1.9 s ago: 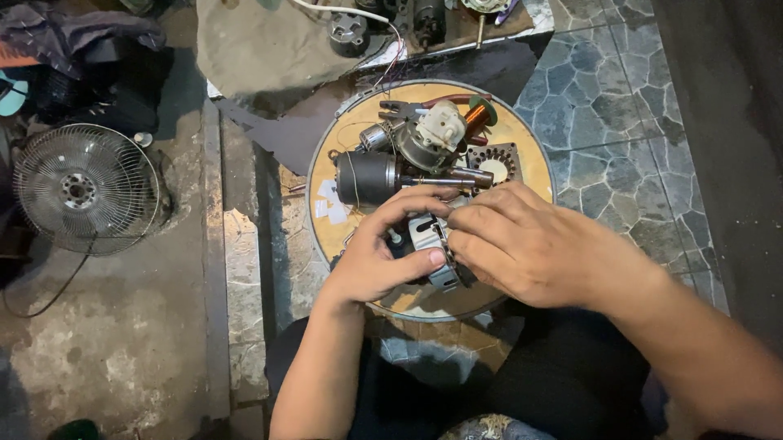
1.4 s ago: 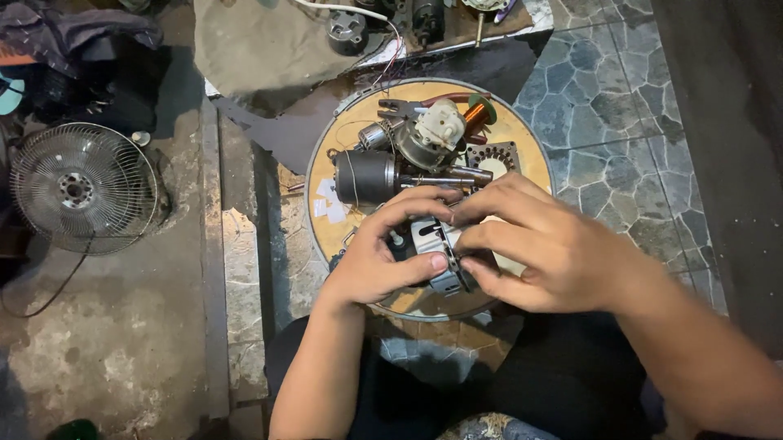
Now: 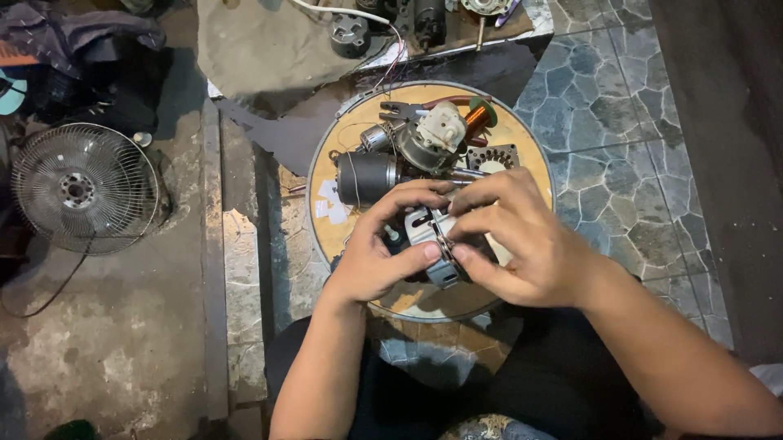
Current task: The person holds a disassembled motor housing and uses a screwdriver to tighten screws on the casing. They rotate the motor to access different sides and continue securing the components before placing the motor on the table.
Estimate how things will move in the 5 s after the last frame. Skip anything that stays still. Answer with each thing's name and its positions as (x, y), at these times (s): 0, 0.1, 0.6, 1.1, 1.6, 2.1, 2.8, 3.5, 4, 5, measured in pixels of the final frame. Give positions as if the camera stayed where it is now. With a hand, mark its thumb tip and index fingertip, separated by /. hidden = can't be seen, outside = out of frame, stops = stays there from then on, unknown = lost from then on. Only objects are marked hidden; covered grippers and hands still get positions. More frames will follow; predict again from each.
silver fan motor with black gearbox: (428, 242) (429, 243) (428, 245) (429, 242) (426, 243) (401, 201) (399, 192) (388, 164) (355, 179) (370, 172)
left hand: (440, 246)/(441, 204) (441, 249)/(442, 206) (442, 249)/(443, 207) (441, 242)/(441, 205) (441, 246)/(440, 205) (358, 191)/(369, 160) (373, 200)/(368, 155) (348, 193)/(344, 143) (340, 209)/(334, 146) (359, 196)/(339, 145)
right hand: (456, 251)/(458, 232) (459, 253)/(461, 240) (455, 255)/(454, 234) (463, 259)/(454, 237) (458, 255)/(453, 233) (449, 250)/(453, 161) (414, 225)/(437, 148) (387, 208)/(417, 147) (383, 244)/(386, 163) (492, 200)/(499, 183)

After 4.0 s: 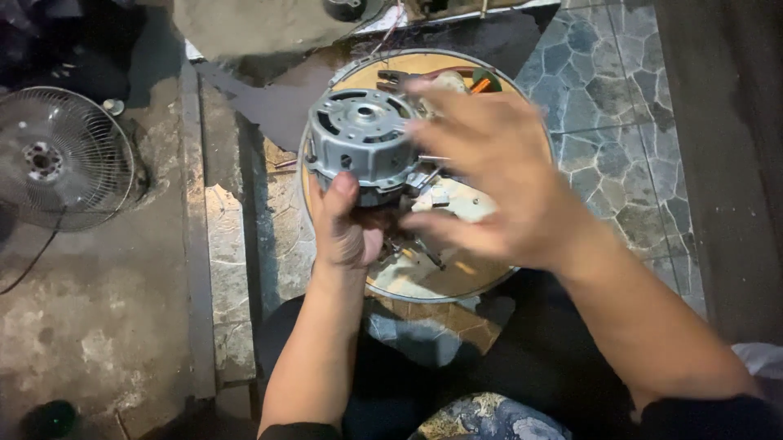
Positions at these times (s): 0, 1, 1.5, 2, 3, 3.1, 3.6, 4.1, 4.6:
silver fan motor with black gearbox: (365, 149) (381, 142) (382, 145) (385, 146) (382, 143) (380, 145) (381, 152) (388, 161) (380, 148)
small metal screw: hidden (500, 175) (435, 161) (423, 171) (428, 166) (429, 170) (447, 163) (465, 155) (485, 148)
left hand: (350, 180)/(340, 113) (371, 166)/(346, 111) (382, 183)/(343, 115) (390, 177)/(345, 115) (378, 162)/(330, 122) (376, 163)/(332, 123) (396, 187)/(320, 132) (424, 207)/(324, 148) (371, 162)/(332, 120)
right hand: (397, 219)/(410, 128) (513, 176)/(522, 158) (444, 171)/(452, 156) (431, 172)/(436, 163) (447, 169)/(455, 157) (433, 192)/(441, 168) (431, 199)/(450, 176) (448, 194)/(450, 163) (499, 151)/(508, 134)

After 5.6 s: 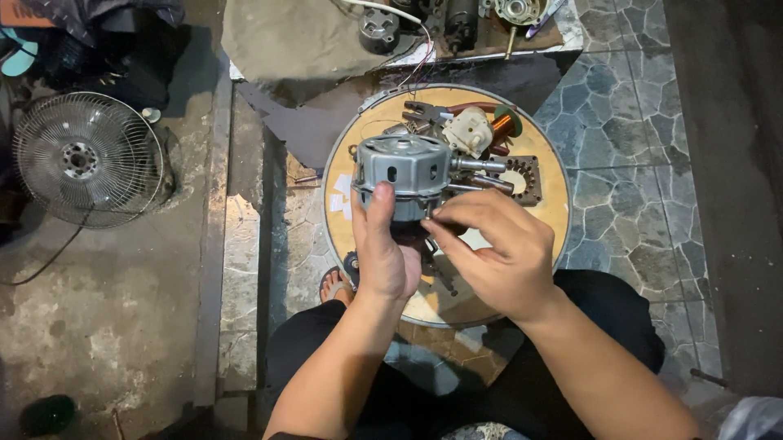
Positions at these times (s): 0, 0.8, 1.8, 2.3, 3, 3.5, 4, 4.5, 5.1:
silver fan motor with black gearbox: (403, 181) (422, 180) (431, 188) (426, 187) (432, 186) (441, 191) (440, 193) (440, 196) (445, 199)
small metal screw: (429, 214) (451, 209) hidden hidden hidden (484, 212) (473, 219) (474, 222) (478, 225)
left hand: (377, 191)/(373, 169) (446, 220)/(381, 137) (433, 222)/(410, 150) (412, 226)/(391, 150) (434, 228)/(392, 142) (451, 227)/(418, 154) (451, 229)/(420, 155) (450, 230)/(428, 158) (454, 233)/(438, 160)
right hand: (433, 215)/(434, 216) (457, 206)/(459, 203) (454, 232)/(469, 207) (575, 180)/(576, 172) (516, 205)/(516, 195) (500, 215)/(499, 202) (505, 212)/(488, 200) (500, 218)/(488, 204) (502, 228)/(492, 211)

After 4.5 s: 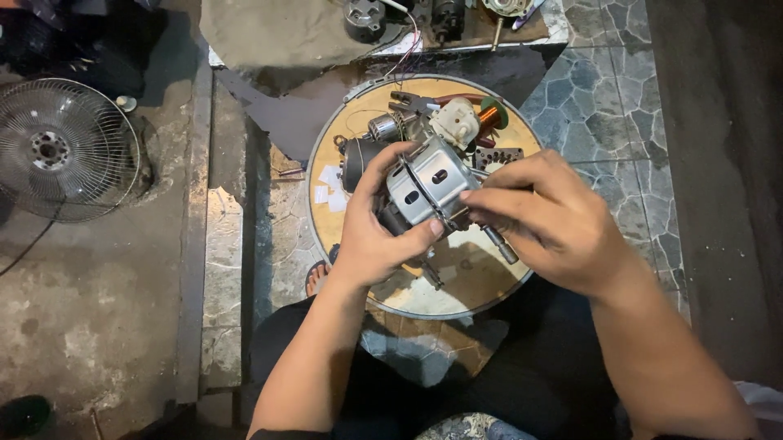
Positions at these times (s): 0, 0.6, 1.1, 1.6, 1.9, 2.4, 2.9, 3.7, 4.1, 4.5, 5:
silver fan motor with black gearbox: (426, 186) (431, 190) (433, 195) (442, 202) (442, 205) (435, 198) (443, 199) (441, 199) (437, 198) (443, 200) (450, 202)
left hand: (436, 220)/(414, 148) (440, 223)/(423, 150) (441, 226)/(427, 154) (448, 235)/(439, 159) (448, 239)/(439, 161) (442, 230)/(428, 154) (453, 234)/(440, 157) (446, 232)/(434, 155) (443, 229)/(427, 153) (448, 232)/(432, 154) (457, 236)/(443, 159)
right hand: (485, 208)/(473, 194) (488, 218)/(478, 201) (476, 231)/(478, 205) (481, 210)/(482, 184) (475, 202)/(475, 181) (474, 228)/(477, 184) (464, 204)/(471, 176) (475, 220)/(476, 175) (474, 229)/(477, 178) (471, 222)/(473, 179) (466, 211)/(471, 173)

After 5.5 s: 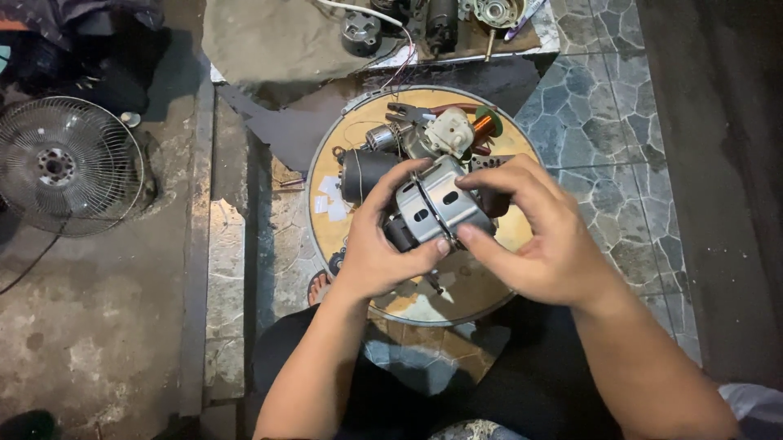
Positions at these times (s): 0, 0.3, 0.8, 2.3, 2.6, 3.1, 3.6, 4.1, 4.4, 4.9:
left hand: (442, 240)/(427, 163) (440, 235)/(421, 163) (448, 242)/(433, 166) (442, 244)/(433, 167) (443, 243)/(430, 167) (444, 244)/(427, 164) (441, 242)/(424, 163) (438, 238)/(412, 160) (437, 239)/(407, 162) (432, 255)/(395, 159)
right hand: (463, 229)/(466, 183) (464, 231)/(465, 179) (451, 217)/(458, 183) (464, 251)/(468, 196) (465, 245)/(466, 199) (463, 239)/(459, 199) (464, 240)/(459, 199) (474, 240)/(466, 193) (460, 238)/(449, 201) (491, 253)/(510, 153)

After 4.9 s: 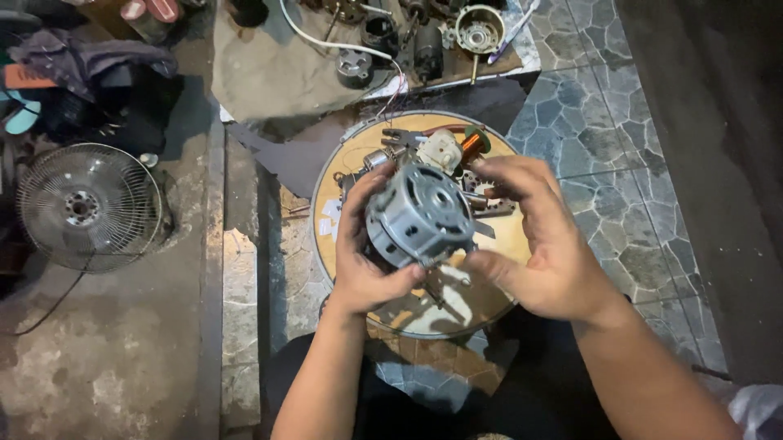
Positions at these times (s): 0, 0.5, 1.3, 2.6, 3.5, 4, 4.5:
silver fan motor with black gearbox: (416, 216) (446, 229) (420, 235) (464, 275) (423, 254) (430, 240) (437, 238)
left hand: (422, 265)/(383, 181) (446, 277)/(413, 203) (429, 287)/(390, 219) (479, 345)/(396, 246) (450, 304)/(369, 243) (443, 277)/(431, 296) (427, 282)/(411, 299)
right hand: (472, 260)/(483, 169) (453, 272)/(466, 169) (481, 285)/(499, 166) (487, 314)/(489, 231) (472, 262)/(429, 204) (479, 259)/(456, 184) (486, 257)/(486, 199)

